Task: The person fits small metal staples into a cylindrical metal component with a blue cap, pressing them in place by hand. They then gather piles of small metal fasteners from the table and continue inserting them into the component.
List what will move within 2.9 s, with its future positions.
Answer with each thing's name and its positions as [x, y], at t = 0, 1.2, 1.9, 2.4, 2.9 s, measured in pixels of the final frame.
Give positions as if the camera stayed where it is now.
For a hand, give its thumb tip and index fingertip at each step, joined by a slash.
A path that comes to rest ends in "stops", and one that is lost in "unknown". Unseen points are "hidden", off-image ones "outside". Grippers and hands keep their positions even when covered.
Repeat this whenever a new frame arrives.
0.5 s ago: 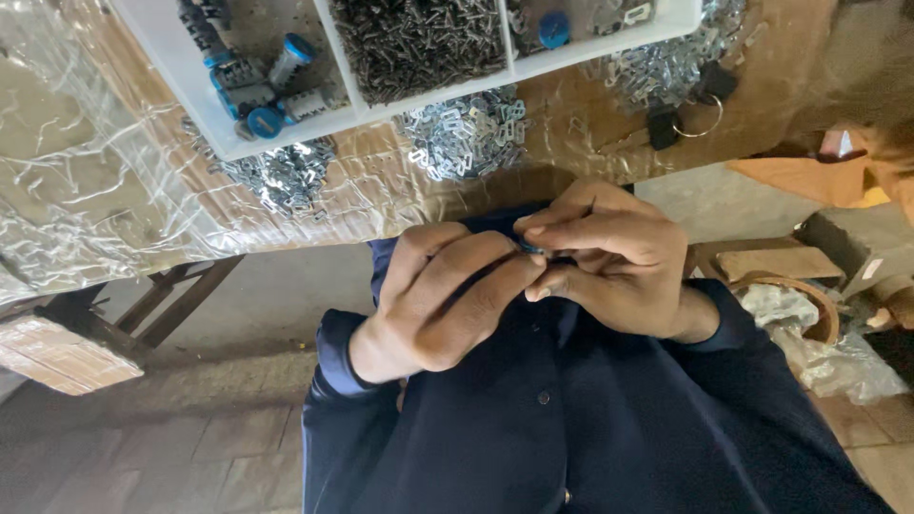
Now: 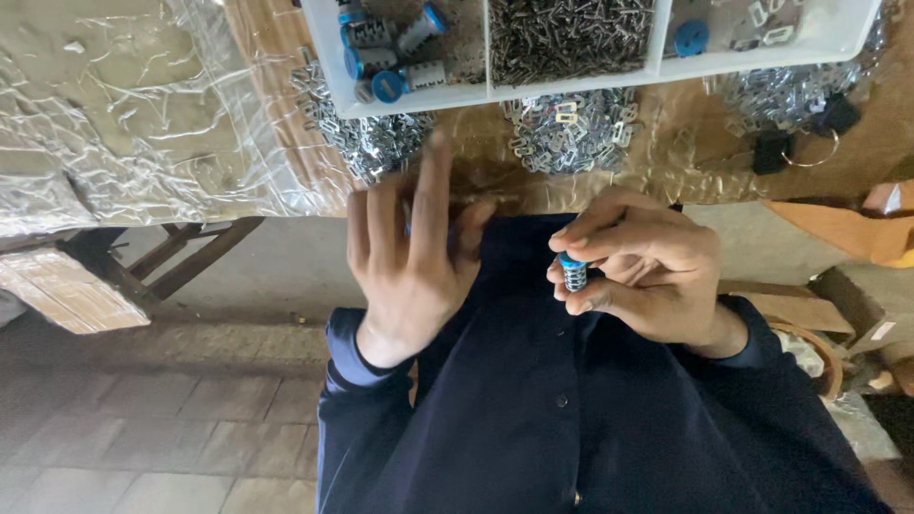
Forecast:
metal cylinder with blue cap: [574, 273] [604, 271] [610, 280] [598, 277] [672, 288]
left hand: [481, 201]/[452, 160] [568, 290]/[581, 285] [594, 273]/[612, 278] [584, 300]/[604, 290] [618, 219]/[640, 202]
right hand: [575, 296]/[572, 251] [605, 296]/[616, 249] [605, 311]/[624, 262] [595, 310]/[601, 267] [660, 309]/[687, 269]

